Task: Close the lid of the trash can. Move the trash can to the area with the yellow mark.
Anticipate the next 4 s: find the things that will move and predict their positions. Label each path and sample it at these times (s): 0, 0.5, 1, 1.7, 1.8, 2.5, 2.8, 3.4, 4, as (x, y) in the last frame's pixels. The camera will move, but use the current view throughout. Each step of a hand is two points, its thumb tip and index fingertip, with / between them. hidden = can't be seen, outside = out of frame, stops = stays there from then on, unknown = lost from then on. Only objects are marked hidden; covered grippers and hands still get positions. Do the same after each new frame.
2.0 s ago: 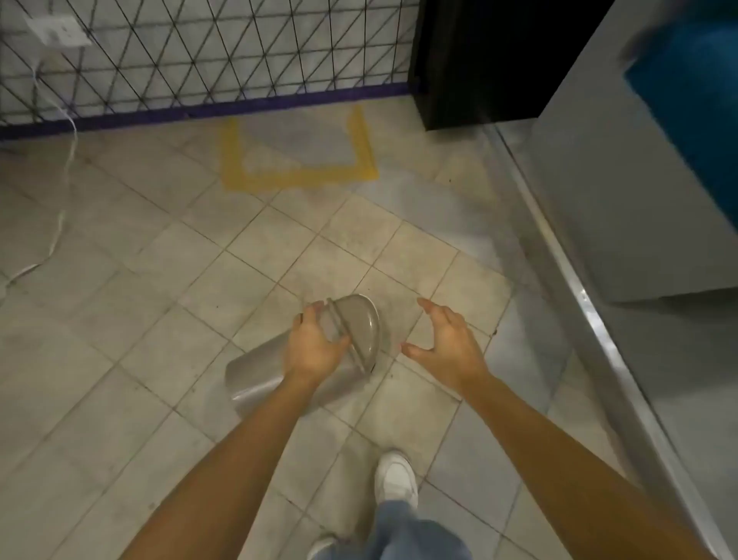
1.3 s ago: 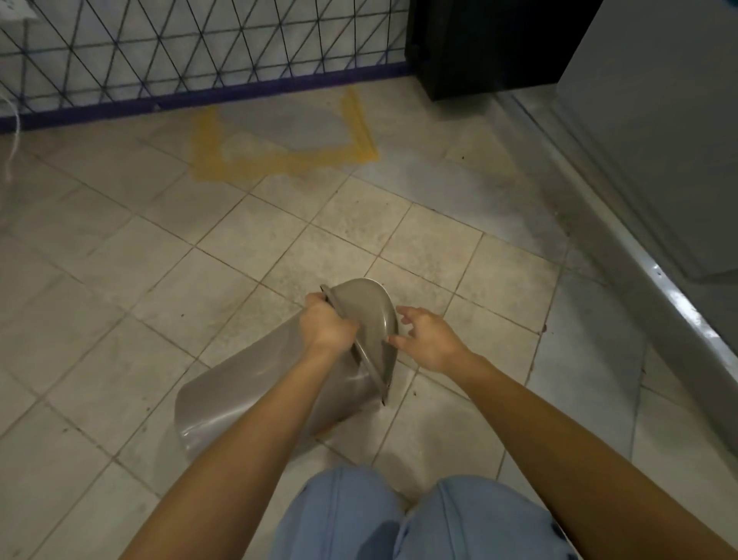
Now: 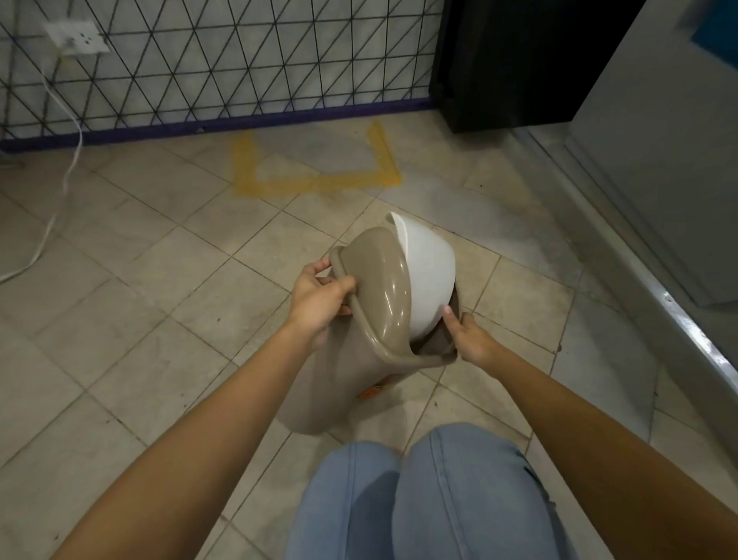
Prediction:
beige trash can with white swing lid: (363, 326) (367, 311) (372, 303) (366, 306) (366, 306) (364, 288) (364, 263) (364, 226) (355, 201)
left hand: (355, 286)/(330, 261) (316, 282)/(309, 261) (303, 299)/(306, 278) (295, 293)/(293, 277) (293, 291)/(292, 274) (349, 337)/(303, 265) (349, 307)/(302, 245) (347, 267)/(303, 211) (340, 238)/(298, 190)
right hand: (441, 301)/(455, 311) (420, 308)/(435, 309) (411, 330)/(443, 294) (401, 355)/(433, 281) (401, 365)/(431, 278) (397, 345)/(423, 261) (395, 315)/(419, 242) (390, 274)/(412, 211) (380, 247)/(403, 192)

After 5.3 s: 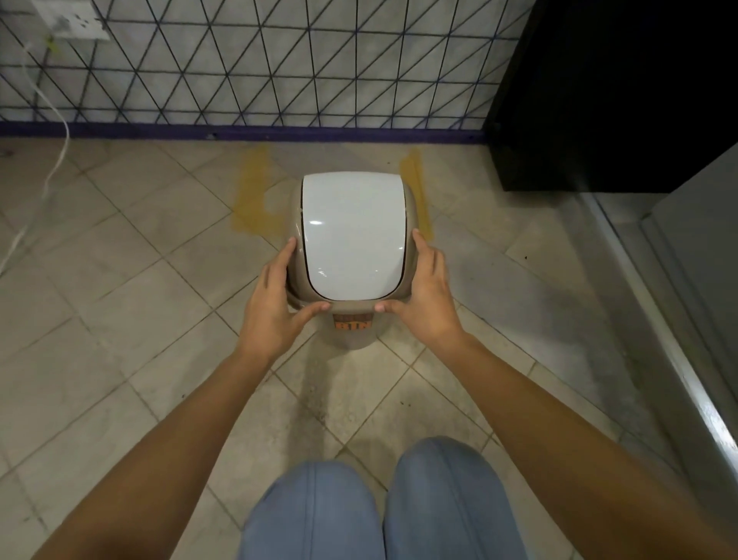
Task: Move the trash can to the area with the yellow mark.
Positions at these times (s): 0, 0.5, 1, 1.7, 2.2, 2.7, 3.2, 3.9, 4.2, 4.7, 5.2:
beige trash can with white swing lid: (353, 254) (342, 226) (328, 201) (330, 179) (331, 161) (332, 148) (332, 129) (326, 101) (326, 91) (329, 77) (330, 64)
left hand: (329, 303)/(288, 237) (319, 268)/(281, 204) (307, 240)/(269, 182) (308, 212)/(263, 173) (305, 191)/(268, 159) (308, 180)/(279, 148) (309, 156)/(282, 127) (306, 134)/(282, 89) (309, 120)/(281, 77) (311, 104)/(288, 65) (311, 92)/(291, 51)
right hand: (373, 308)/(417, 229) (363, 273)/(404, 200) (349, 246)/(389, 176) (358, 216)/(388, 168) (357, 195)/(379, 157) (358, 184)/(379, 144) (355, 162)/(375, 128) (351, 140)/(371, 89) (353, 130)/(372, 80) (356, 112)/(373, 62) (359, 96)/(372, 48)

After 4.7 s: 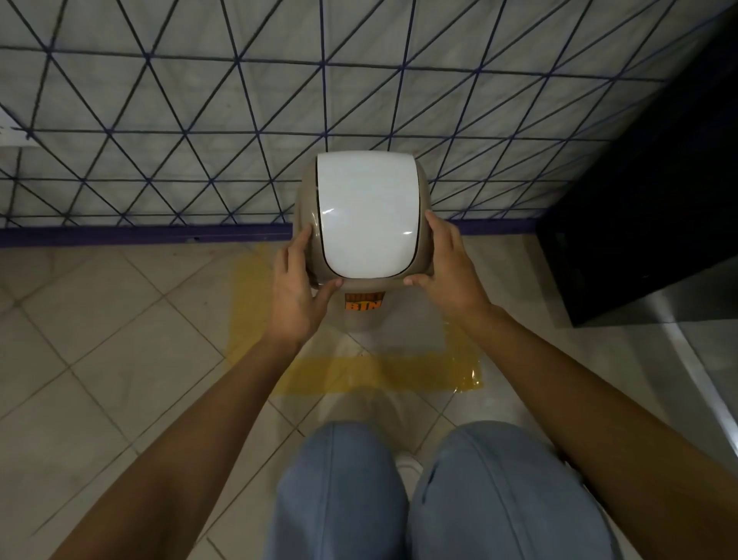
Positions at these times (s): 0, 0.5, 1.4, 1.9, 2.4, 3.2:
beige trash can with white swing lid: (366, 236) (365, 210) (364, 205) stops
left hand: (341, 278)/(305, 224) (338, 249)/(308, 195) (332, 242)/(299, 200) (326, 243)/(294, 201) (324, 243)/(288, 196) (330, 247)/(301, 187)
right hand: (404, 281)/(429, 211) (405, 250)/(424, 185) (401, 245)/(428, 183) (401, 246)/(428, 185) (394, 247)/(424, 184) (390, 247)/(418, 179)

